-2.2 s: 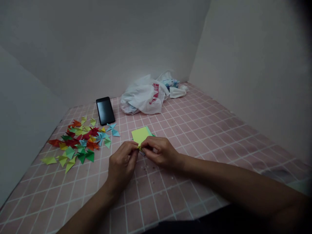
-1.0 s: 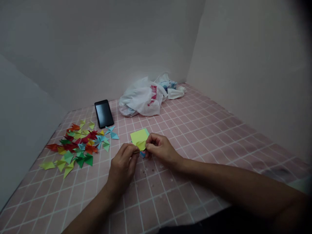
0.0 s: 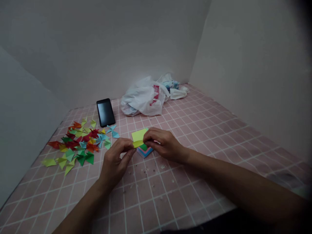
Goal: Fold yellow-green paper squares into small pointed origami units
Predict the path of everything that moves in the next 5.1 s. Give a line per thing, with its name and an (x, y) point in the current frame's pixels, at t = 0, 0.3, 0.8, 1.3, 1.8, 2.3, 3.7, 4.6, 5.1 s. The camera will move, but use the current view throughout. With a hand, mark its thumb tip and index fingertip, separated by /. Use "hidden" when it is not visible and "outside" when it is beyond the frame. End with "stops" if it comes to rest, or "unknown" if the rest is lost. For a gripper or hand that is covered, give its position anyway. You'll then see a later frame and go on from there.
folded yellow-green origami paper: (138, 144) (138, 144) (136, 146) (137, 148) (136, 145) (136, 146) (139, 153) (140, 155) (141, 155)
left hand: (134, 149)/(135, 149) (134, 149)/(134, 150) (135, 147)/(130, 142) (135, 148)/(133, 145) (135, 148)/(131, 141) (133, 146)/(130, 143) (139, 151)/(135, 148) (140, 151)/(135, 147) (141, 151)/(138, 149)
right hand: (145, 142)/(145, 146) (144, 145)/(145, 149) (144, 151)/(143, 156) (143, 153)/(143, 161) (143, 152)/(143, 157) (144, 151)/(145, 156) (139, 150)/(143, 152) (139, 154)/(143, 154) (139, 152)/(143, 152)

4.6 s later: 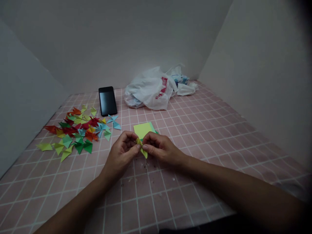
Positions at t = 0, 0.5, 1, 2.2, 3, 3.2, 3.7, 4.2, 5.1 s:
folded yellow-green origami paper: (142, 149) (144, 150) (144, 150) (139, 140) (142, 142) (141, 142) (142, 144) (143, 145) (144, 150)
left hand: (143, 145)/(137, 140) (143, 145)/(141, 142) (143, 144)/(142, 144) (136, 141)/(132, 142) (140, 145)/(137, 145) (141, 145)/(139, 145) (143, 145)/(141, 144) (145, 146)/(142, 143) (143, 144)/(139, 143)
right hand: (142, 147)/(145, 148) (141, 146)/(145, 146) (142, 144)/(146, 146) (142, 145)/(146, 141) (147, 140)/(147, 142) (145, 142)/(146, 144) (144, 143)/(148, 146) (145, 146)/(146, 146) (143, 146)/(149, 148)

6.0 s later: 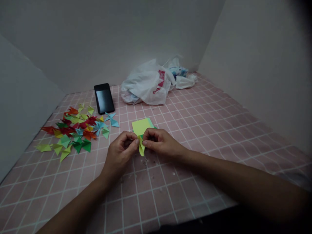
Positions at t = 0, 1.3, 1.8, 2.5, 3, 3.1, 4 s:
folded yellow-green origami paper: (141, 146) (143, 149) (144, 151) (144, 151) (144, 151) (144, 151) (139, 135)
left hand: (139, 140)/(138, 140) (142, 142)/(139, 143) (142, 142)/(140, 143) (141, 141)/(140, 142) (141, 141)/(140, 142) (141, 141)/(140, 143) (134, 137)/(130, 141)

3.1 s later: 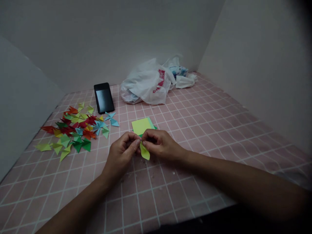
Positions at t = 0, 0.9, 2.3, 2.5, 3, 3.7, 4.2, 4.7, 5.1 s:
folded yellow-green origami paper: (144, 150) (139, 134) (144, 142) (144, 147) (143, 145) (141, 142) stops
left hand: (141, 140)/(140, 142) (133, 137)/(130, 141) (140, 140)/(137, 140) stops
right hand: (144, 143)/(144, 147) (141, 138)/(147, 139) (147, 136)/(146, 142) (145, 139)/(145, 145) (144, 137)/(143, 142) (142, 136)/(143, 140) (143, 134)/(145, 141) (141, 139)/(143, 140) (141, 142)/(143, 140)

